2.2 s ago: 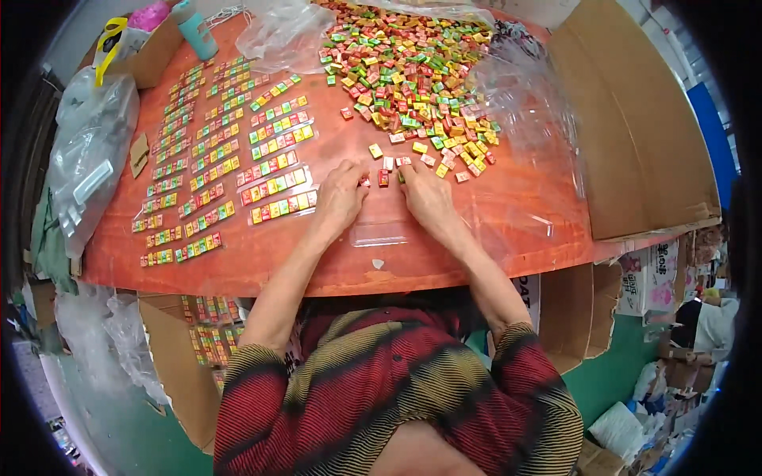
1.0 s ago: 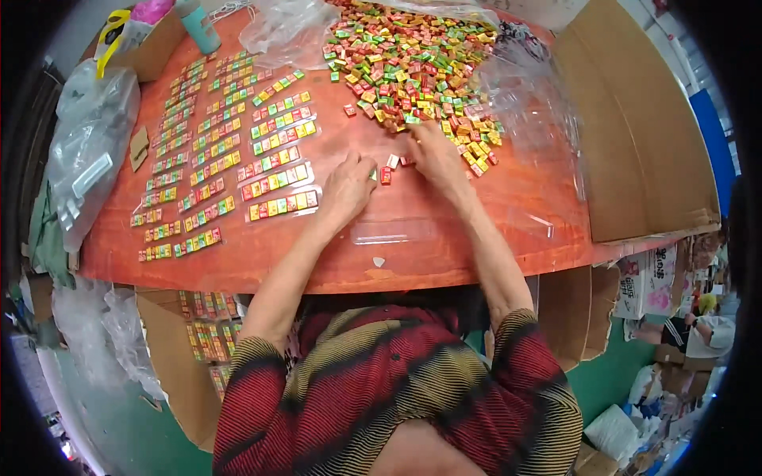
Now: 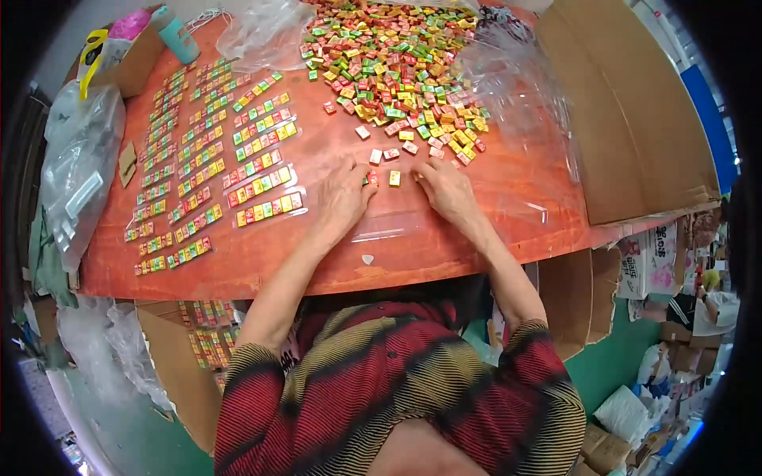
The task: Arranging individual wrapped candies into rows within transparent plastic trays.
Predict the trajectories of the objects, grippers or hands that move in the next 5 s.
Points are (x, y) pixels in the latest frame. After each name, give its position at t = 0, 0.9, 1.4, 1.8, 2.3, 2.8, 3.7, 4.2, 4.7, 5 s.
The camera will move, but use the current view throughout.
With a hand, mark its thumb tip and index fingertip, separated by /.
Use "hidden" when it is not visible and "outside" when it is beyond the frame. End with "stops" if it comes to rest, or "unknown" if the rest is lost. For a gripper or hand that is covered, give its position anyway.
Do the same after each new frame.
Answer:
red wrapped candy: (373, 178) (377, 176) (378, 176) (378, 176) (377, 177) (379, 177) (375, 218) (369, 226) stops
yellow wrapped candy: (394, 178) (394, 178) (394, 178) (394, 178) (394, 178) (394, 178) (384, 217) (379, 226) (373, 227) (374, 230)
yellow wrapped candy: hidden (411, 175) (411, 175) (411, 175) (411, 175) (417, 174) (403, 216) (398, 226) (393, 226) (392, 228)
green wrapped candy: hidden hidden hidden (401, 179) (405, 177) (405, 177) (393, 217) (389, 226) stops
right hand: (419, 181)/(418, 171) (431, 141)/(426, 135) (428, 146)/(428, 135) (408, 189)/(401, 160) (451, 171)/(448, 160) (424, 182)/(420, 165) (415, 234)/(409, 213) (391, 277)/(405, 223) (393, 269)/(400, 223) (397, 268)/(403, 222)

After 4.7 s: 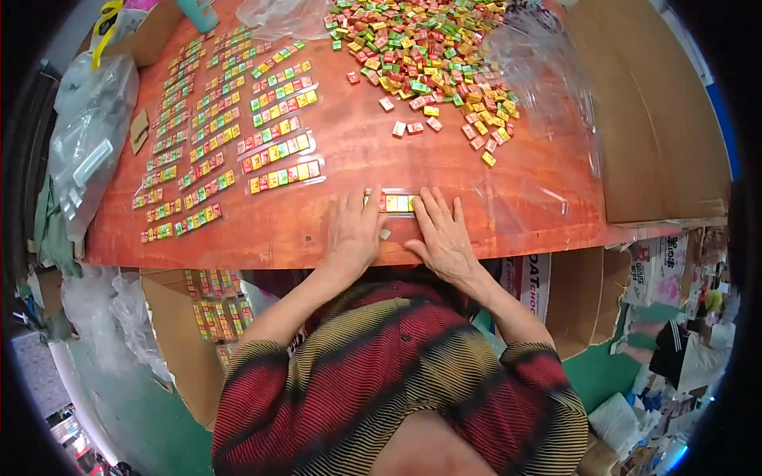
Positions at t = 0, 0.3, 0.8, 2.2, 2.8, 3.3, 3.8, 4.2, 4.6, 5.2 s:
clear plastic tray: (396, 203) (393, 205) (394, 203) (281, 208) (261, 211) stops
clear plastic tray: hidden hidden hidden (424, 202) (402, 206) (402, 206) (402, 206) (402, 198) (398, 205) (391, 217)
pink wrapped candy: (399, 129) (399, 129) (399, 129) (399, 129) (382, 108) (386, 146) stops
left hand: (389, 225)/(381, 191) (387, 222)/(386, 200) (387, 220)/(380, 197) (372, 225)/(374, 198) (330, 204)/(310, 170) (367, 198)/(359, 170) (400, 152)/(403, 139) (427, 204)/(416, 168) (390, 207)/(371, 171) (343, 183)/(333, 155)

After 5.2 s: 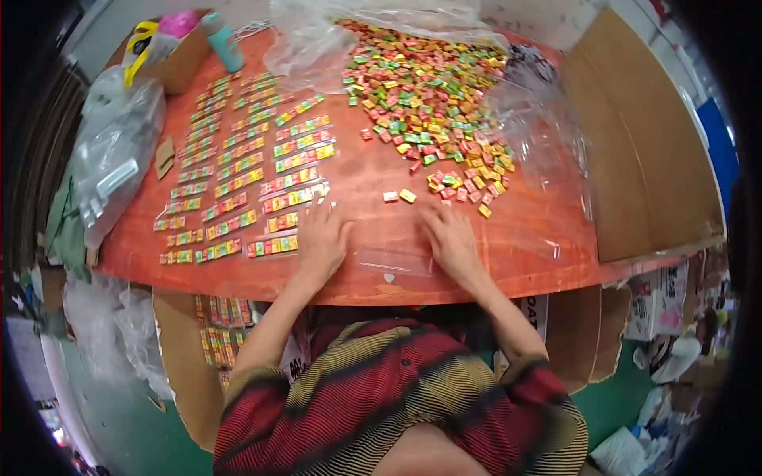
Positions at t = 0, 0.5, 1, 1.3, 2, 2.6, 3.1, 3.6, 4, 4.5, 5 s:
yellow wrapped candy: hidden (433, 177) (431, 177) (427, 177) (417, 199) (389, 202) (385, 199) (383, 201) (383, 199) hidden hidden
green wrapped candy: hidden hidden hidden hidden hidden hidden (418, 162) (418, 162) (410, 175) (398, 193) (394, 195)
left hand: (353, 228)/(345, 202) (392, 207)/(390, 198) (402, 217)/(398, 192) (409, 209)/(408, 192) (404, 212)/(404, 193) (393, 213)/(392, 197) (388, 209)/(389, 191) (386, 210)/(387, 195) (387, 209)/(388, 194) (394, 213)/(395, 184) (395, 203)/(394, 190)
right hand: (427, 230)/(424, 211) (437, 193)/(437, 186) (431, 201)/(436, 191) (432, 191)/(442, 185) (433, 203)/(439, 193) (401, 160)/(401, 154) (399, 202)/(397, 191) (410, 212)/(416, 203) (406, 171)/(411, 170) (416, 192)/(416, 177) (402, 199)/(403, 194)

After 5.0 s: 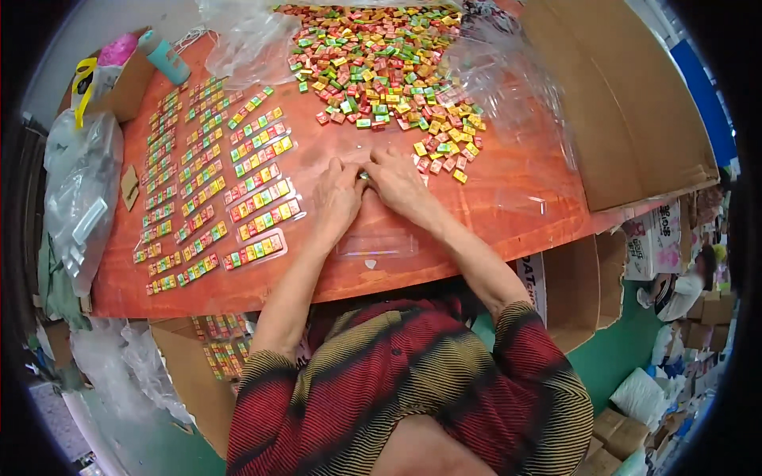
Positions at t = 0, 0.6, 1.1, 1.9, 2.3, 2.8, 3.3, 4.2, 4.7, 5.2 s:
red wrapped candy: hidden (378, 163) (378, 163) (378, 163) (378, 163) (367, 184) (377, 187) (374, 190) hidden hidden
yellow wrapped candy: hidden (395, 187) (393, 186) (391, 185) (390, 187) (389, 187) (389, 187) (387, 188) (382, 190) (379, 192)
left hand: (366, 184)/(362, 171) (364, 195)/(359, 175) (343, 185)/(346, 171) (368, 195)/(367, 179) (370, 200)/(369, 182) (368, 199)/(361, 176) (382, 199)/(380, 177) (379, 203)/(378, 180) stops
right hand: (372, 179)/(373, 173) (397, 180)/(398, 163) (375, 192)/(372, 182) (403, 190)/(399, 182) (401, 184)/(399, 173) (396, 188)/(394, 176) (412, 195)/(414, 180) (407, 191)/(405, 177) (422, 198)/(426, 184) (434, 159)/(436, 150)

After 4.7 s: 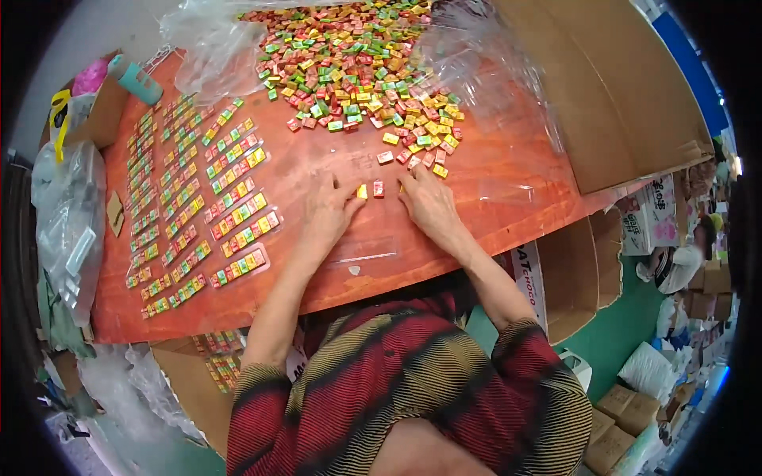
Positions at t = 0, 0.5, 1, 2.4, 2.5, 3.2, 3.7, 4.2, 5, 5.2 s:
clear plastic tray: (361, 249) (361, 249) (361, 249) (361, 249) (361, 249) (356, 257) (290, 286) (217, 307) stops
clear plastic tray: (506, 192) (506, 192) (506, 192) (506, 192) (506, 192) (506, 192) (506, 192) (506, 192) (535, 178) (506, 197)
red wrapped candy: (377, 188) (377, 188) (377, 188) hidden hidden (369, 253) hidden hidden hidden hidden
green wrapped candy: hidden hidden (390, 189) hidden hidden (379, 252) (311, 276) hidden hidden hidden
left hand: (364, 203)/(362, 184) (360, 205)/(358, 187) (360, 202)/(359, 184) (356, 203)/(359, 183) (355, 206)/(356, 186) (363, 286)/(344, 249) (332, 296)/(294, 267) (229, 301)/(198, 286) (421, 251)/(425, 231) (390, 249)/(390, 236)
right hand: (404, 195)/(406, 180) (412, 155)/(414, 145) (404, 201)/(402, 173) (381, 202)/(374, 181) (380, 203)/(375, 182) (384, 302)/(384, 252) (340, 314)/(319, 274) (356, 268)/(344, 250) (520, 181)/(524, 167) (496, 203)/(499, 191)

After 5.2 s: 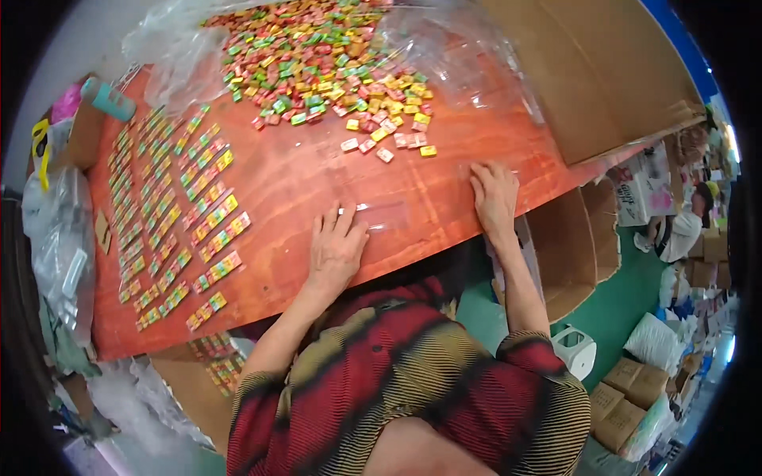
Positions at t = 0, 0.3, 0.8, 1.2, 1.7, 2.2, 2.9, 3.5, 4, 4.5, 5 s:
clear plastic tray: (371, 218) (350, 229) (336, 232) (329, 227) (324, 230) (323, 228) (325, 226) (321, 238) (328, 240) stops
clear plastic tray: (486, 174) (420, 201) (417, 207) (416, 202) (416, 202) (416, 202) (416, 202) (396, 221) hidden hidden hidden
clear plastic tray: hidden hidden hidden hidden (462, 106) (480, 139) (497, 185) (497, 167) stops
left hand: (368, 238)/(366, 225) (341, 249)/(338, 236) (328, 251)/(325, 240) (324, 250)/(317, 235) (340, 245)/(335, 225) (337, 245)/(335, 228) (337, 240)/(336, 214) (340, 254)/(337, 234) (321, 202)/(313, 178) (317, 164)/(309, 139) (311, 179)/(306, 159)
right hand: (477, 182)/(478, 169) (411, 215)/(407, 200) (398, 219)/(393, 200) (421, 186)/(415, 170) (474, 125)/(480, 122) (501, 157)/(501, 153) (471, 187)/(477, 164) (418, 238)/(394, 224) (401, 196)/(377, 173) (341, 152)/(319, 138) (332, 165)/(326, 157)

